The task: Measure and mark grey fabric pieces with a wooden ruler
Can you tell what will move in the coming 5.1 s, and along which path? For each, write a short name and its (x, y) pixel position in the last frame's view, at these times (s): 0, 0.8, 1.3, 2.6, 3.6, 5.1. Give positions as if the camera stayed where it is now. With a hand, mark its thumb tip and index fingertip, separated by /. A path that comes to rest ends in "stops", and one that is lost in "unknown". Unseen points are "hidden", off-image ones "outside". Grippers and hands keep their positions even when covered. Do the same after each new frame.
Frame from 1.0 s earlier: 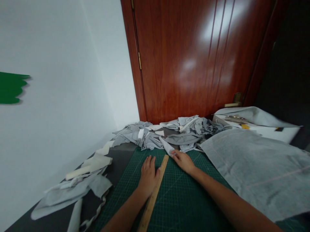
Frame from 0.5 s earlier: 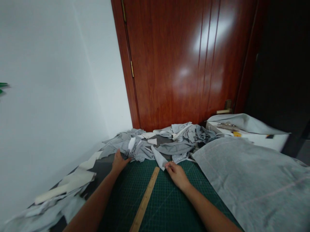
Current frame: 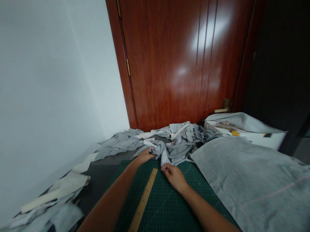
wooden ruler: (144, 198) (144, 198) (144, 198) (144, 198) (139, 213) outside
rectangular grey fabric piece: (119, 144) (133, 149) (142, 152) (141, 157) (141, 157) (178, 191)
crumpled grey fabric scraps: (159, 150) (166, 149) stops
right hand: (165, 170)/(161, 171) (165, 168)/(161, 169) (165, 168)/(162, 170) (165, 169)/(161, 170) (176, 166)/(171, 175) (247, 189)/(246, 197)

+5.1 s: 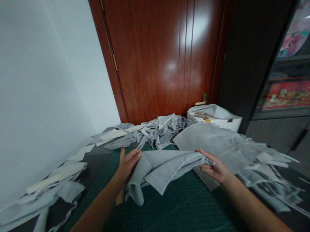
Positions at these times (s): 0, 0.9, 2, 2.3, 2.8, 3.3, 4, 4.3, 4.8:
rectangular grey fabric piece: (162, 168) (164, 183) (155, 150) (155, 143) (162, 188) (160, 188) (151, 195) (155, 195) (157, 193)
left hand: (140, 153)/(142, 156) (158, 184)/(161, 185) unknown
right hand: (199, 151)/(200, 158) (193, 163)/(191, 157) (181, 127)/(180, 132) (190, 139)/(187, 142) (186, 169)/(181, 167) (178, 169)/(176, 166) (174, 178)/(169, 173) (181, 164)/(180, 159) (183, 160)/(185, 160)

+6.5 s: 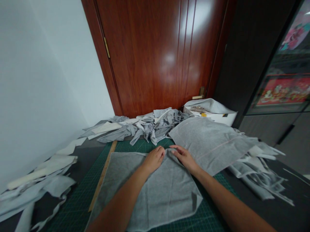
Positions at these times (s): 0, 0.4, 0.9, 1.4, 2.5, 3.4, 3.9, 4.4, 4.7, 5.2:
wooden ruler: (104, 173) (104, 173) (104, 173) (104, 173) (104, 173) (103, 170) (100, 169) (89, 156) (129, 163) (139, 171)
left hand: (162, 155)/(165, 156) (157, 154)/(161, 152) (165, 157)/(168, 153) (170, 170)/(172, 159) (153, 165)/(156, 156) (112, 157)/(107, 159) (107, 157)/(106, 159) (101, 149)/(102, 151) (138, 154)/(139, 154) (164, 198)/(174, 183)
right hand: (172, 151)/(170, 147) (180, 150)/(173, 148) (182, 151)/(179, 143) (176, 156)/(171, 154) (167, 165)/(165, 163) (171, 161)/(169, 160) (171, 162)/(168, 160) (171, 161)/(168, 160) (171, 161)/(168, 161) (176, 158)/(174, 156)

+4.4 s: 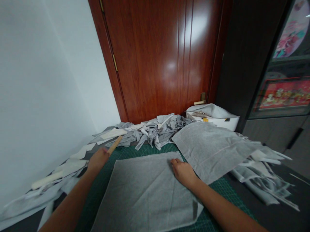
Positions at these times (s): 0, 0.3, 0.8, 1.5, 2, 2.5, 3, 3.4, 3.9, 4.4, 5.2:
wooden ruler: (101, 159) (136, 165) (144, 173) (144, 181) (145, 181) (145, 179) (146, 177) (148, 172) (150, 171) stops
rectangular grey fabric piece: (148, 190) (148, 190) (151, 191) (154, 198) (154, 199) (156, 202) stops
left hand: (110, 153)/(111, 155) (144, 157)/(144, 158) (168, 199)/(177, 185) (166, 174)/(171, 167) (166, 175)/(167, 170) (164, 174)/(165, 173) (162, 173)/(163, 172) (163, 172)/(165, 171) (160, 172)/(164, 172) (159, 171)/(165, 170) (153, 170)/(158, 170)
right hand: (174, 165)/(172, 164) (174, 165)/(172, 165) (179, 162)/(178, 160) (177, 162)/(175, 163) (178, 159)/(174, 157) (187, 177)/(185, 176) stops

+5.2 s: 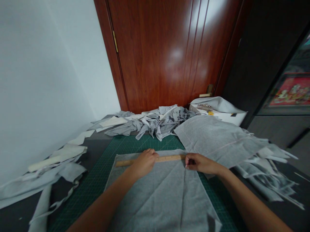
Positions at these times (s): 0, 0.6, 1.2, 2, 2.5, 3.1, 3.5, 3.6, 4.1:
small pink tailor's chalk: (186, 166) (186, 166) (186, 166) (186, 165) (187, 166) (153, 148) stops
left hand: (153, 160)/(158, 161) (154, 160)/(159, 160) (152, 160)/(158, 160) (155, 164)/(161, 159) (167, 188)/(172, 170) (168, 191)/(171, 170) (164, 183)/(164, 164) (164, 181)/(162, 164) (162, 181)/(159, 165)
right hand: (186, 168)/(187, 167) (186, 168)/(187, 167) (186, 168)/(188, 168) (187, 168)/(187, 167) (188, 167)/(189, 167) (153, 149)/(155, 149) (153, 146)/(155, 147) stops

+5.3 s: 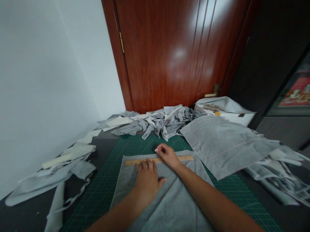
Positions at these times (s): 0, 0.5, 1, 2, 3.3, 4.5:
small pink tailor's chalk: (156, 150) (139, 157) (128, 159) (129, 159) (188, 152) (158, 155)
left hand: (164, 177)/(155, 162) (163, 179)/(153, 165) (162, 178)/(154, 164) (162, 178)/(155, 165) (160, 177)/(152, 162) (170, 173)/(166, 160)
right hand: (156, 150)/(157, 152) (139, 157)/(139, 157) (128, 159)/(128, 158) (130, 160)/(129, 159) (190, 152)/(189, 154) (159, 156)/(158, 156)

